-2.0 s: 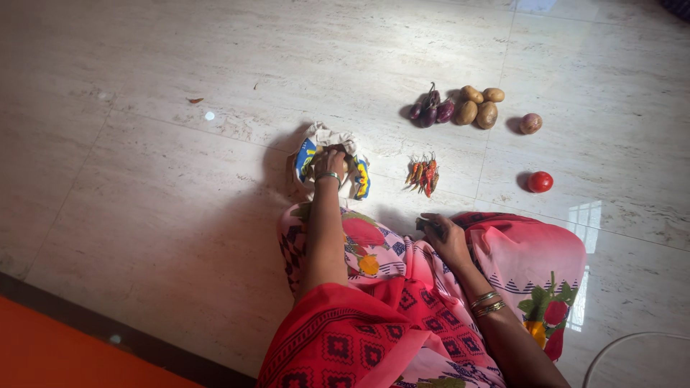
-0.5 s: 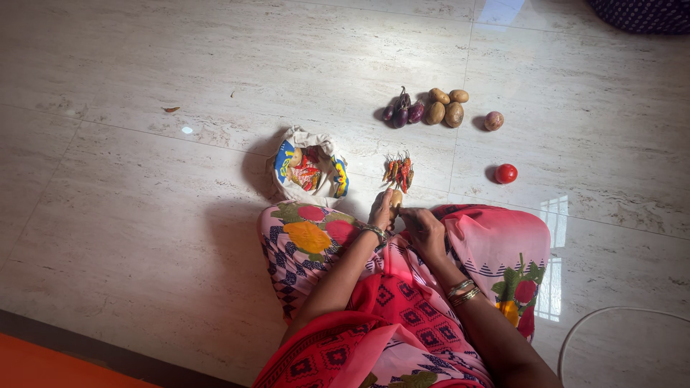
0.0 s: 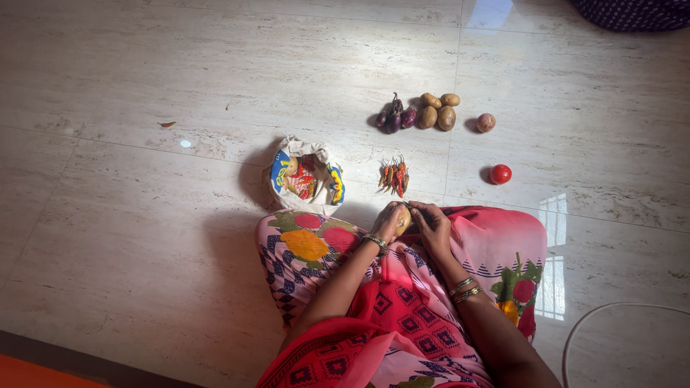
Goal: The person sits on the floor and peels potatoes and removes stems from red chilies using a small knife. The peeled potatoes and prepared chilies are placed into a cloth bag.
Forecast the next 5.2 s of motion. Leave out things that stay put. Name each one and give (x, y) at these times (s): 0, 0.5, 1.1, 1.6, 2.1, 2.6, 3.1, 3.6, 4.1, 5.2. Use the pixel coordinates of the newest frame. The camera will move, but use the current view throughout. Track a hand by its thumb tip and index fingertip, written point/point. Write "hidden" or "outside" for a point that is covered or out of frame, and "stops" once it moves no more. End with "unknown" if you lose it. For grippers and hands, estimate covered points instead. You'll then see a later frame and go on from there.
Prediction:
light brown potato: (402, 220) (389, 206) (400, 217) (398, 218) (395, 208) (394, 208) (391, 204) (397, 219) (383, 211) (392, 215)
small dark peeling knife: (411, 209) (393, 218) (409, 207) (406, 209) (399, 214) (399, 212) (396, 214) (407, 211) (386, 226) (397, 217)
left hand: (401, 206)/(404, 212) (382, 194)/(391, 198) (396, 200)/(402, 206) (394, 201)/(402, 206) (388, 196)/(401, 201) (388, 196)/(400, 201) (380, 194)/(391, 204) (399, 200)/(399, 208) (374, 194)/(383, 200) (385, 194)/(399, 213)
right hand: (413, 212)/(412, 203) (397, 237)/(389, 218) (412, 214)/(411, 202) (413, 215)/(407, 205) (406, 221)/(400, 212) (405, 220)/(401, 210) (400, 222)/(396, 212) (410, 217)/(407, 204) (390, 237)/(384, 224) (401, 224)/(398, 214)

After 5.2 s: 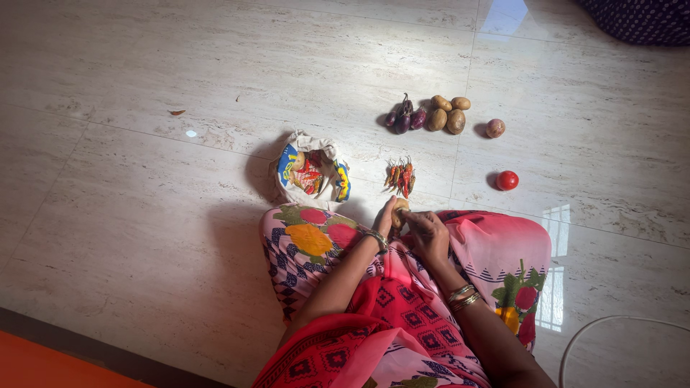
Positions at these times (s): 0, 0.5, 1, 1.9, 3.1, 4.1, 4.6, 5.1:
left hand: (393, 193)/(405, 212) (389, 193)/(402, 206) (393, 192)/(408, 206) (383, 189)/(396, 194) (401, 200)/(407, 203) stops
right hand: (408, 223)/(406, 212) (407, 224)/(403, 212) (411, 220)/(408, 210) (401, 230)/(393, 220) (416, 219)/(415, 207) (415, 221)/(412, 211) stops

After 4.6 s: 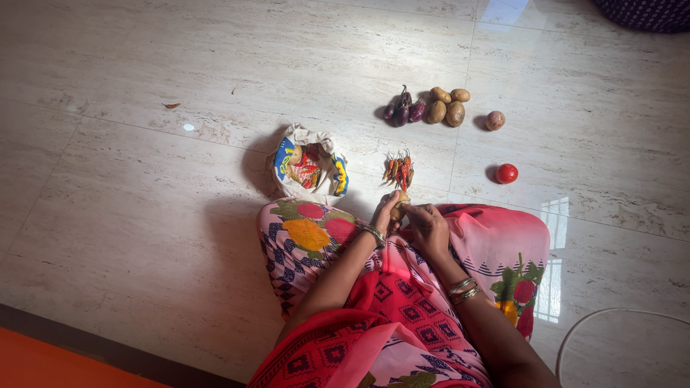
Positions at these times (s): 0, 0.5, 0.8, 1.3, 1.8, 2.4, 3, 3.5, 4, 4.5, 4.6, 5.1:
small dark peeling knife: (405, 210) (407, 211) (418, 205) (394, 216) (417, 207) (393, 218) (413, 206) (405, 209) (410, 208) (405, 211) (400, 216) (409, 209)
left hand: (397, 189)/(402, 198) (399, 190)/(402, 197) (408, 198)/(411, 210) (392, 187)/(394, 196) (410, 199)/(413, 209) (386, 184)/(394, 193) (398, 191)/(407, 211) (388, 188)/(401, 203) (393, 192)/(407, 205) (383, 186)/(401, 201) (379, 187)/(398, 196) (385, 188)/(400, 207)
right hand: (410, 216)/(406, 204) (412, 215)/(409, 206) (422, 211)/(419, 200) (400, 223)/(394, 210) (421, 213)/(418, 198) (393, 235)/(389, 214) (417, 212)/(414, 198) (409, 214)/(406, 204) (415, 214)/(411, 205) (408, 221)/(403, 207) (404, 223)/(398, 210) (414, 216)/(409, 204)

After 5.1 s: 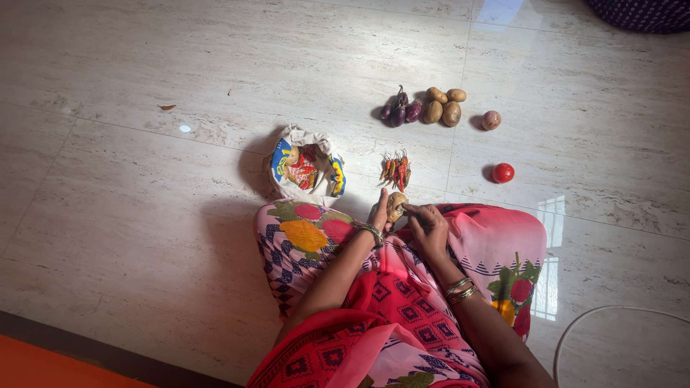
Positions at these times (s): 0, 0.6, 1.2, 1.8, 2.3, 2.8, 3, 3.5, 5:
light brown potato: (396, 206) (397, 213) (396, 206) (403, 217) (398, 215) (403, 218) (399, 215) (391, 206) (415, 191)
small dark peeling knife: (406, 209) (406, 208) (405, 211) (415, 207) (410, 208) (415, 207) (410, 210) (393, 218) (425, 194)
left hand: (383, 188)/(397, 208) (392, 191)/(399, 208) (389, 191)/(398, 202) (402, 196)/(409, 211) (399, 194)/(405, 209) (405, 199)/(410, 212) (398, 195)/(406, 209) (382, 188)/(397, 203) (391, 189)/(403, 192)
right hand: (412, 217)/(407, 204) (412, 217)/(407, 202) (407, 217)/(402, 207) (417, 212)/(414, 200) (413, 215)/(411, 202) (416, 210)/(416, 202) (413, 215)/(412, 202) (399, 227)/(393, 213) (408, 199)/(415, 178)

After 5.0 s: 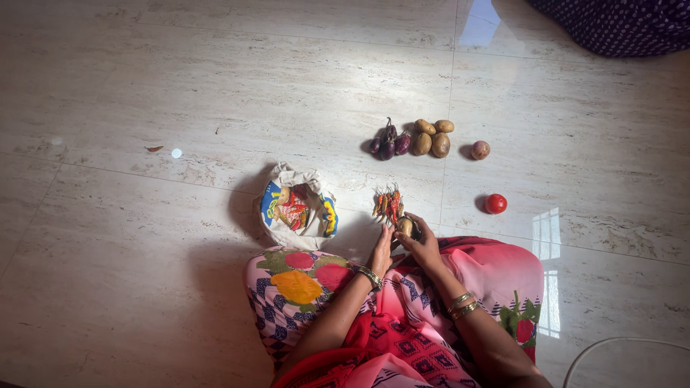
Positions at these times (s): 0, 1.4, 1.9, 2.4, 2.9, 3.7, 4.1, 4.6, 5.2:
light brown potato: (405, 226) (421, 183) (418, 180) (430, 132) (434, 139) stops
small dark peeling knife: (415, 230) (430, 195) (420, 196) (425, 153) (424, 188) (409, 248) (411, 246) (403, 251) (406, 244)
left hand: (381, 226)/(393, 226) (393, 236)/(399, 235) (393, 235)/(399, 233) (392, 234)/(397, 233) (388, 229)/(391, 228) (399, 251)/(397, 248) (301, 213)/(301, 211) (302, 212)/(299, 212) (355, 222)/(351, 221)
right hand: (398, 235)/(404, 214) (431, 196)/(434, 179) (414, 194)/(429, 181) (421, 147)/(440, 140) (425, 185)/(425, 185) (415, 249)/(415, 243) (417, 251)/(414, 243) (408, 257)/(406, 246) (414, 245)/(410, 237)

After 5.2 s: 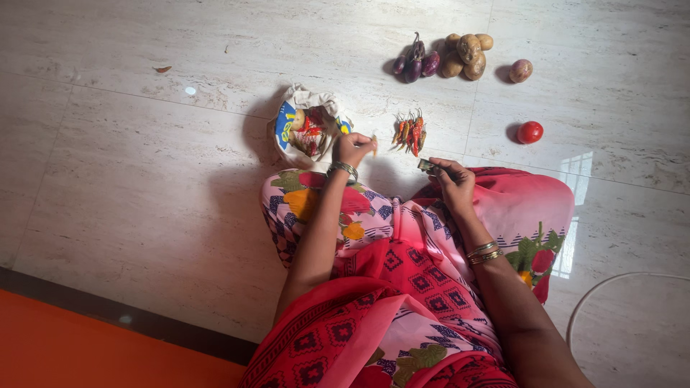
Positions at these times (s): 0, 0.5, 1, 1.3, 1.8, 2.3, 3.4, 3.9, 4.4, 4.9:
small dark peeling knife: (428, 167) (430, 162) (417, 173) (420, 170) (416, 172) (421, 173) (426, 163) (424, 167) (415, 173) (407, 189)
small orange chili: (374, 144) (415, 169) (412, 165) (413, 164) (411, 161) (414, 161) (420, 162) (419, 171) (412, 159) (408, 142)
left hand: (374, 145)/(369, 144) (413, 167)/(413, 164) (408, 166)/(408, 163) (411, 166)/(412, 163) (409, 161)/(407, 160) (411, 164)/(410, 161) (417, 168)/(418, 164) (416, 174)/(417, 166) (410, 164)/(409, 155) (408, 157)/(412, 145)
right hand: (436, 169)/(432, 160) (437, 168)/(436, 157) (422, 179)/(419, 170) (426, 176)/(424, 167) (423, 177)/(421, 171) (425, 177)/(423, 172) (432, 170)/(432, 162) (432, 174)/(430, 165) (420, 178)/(417, 171) (412, 191)/(407, 185)

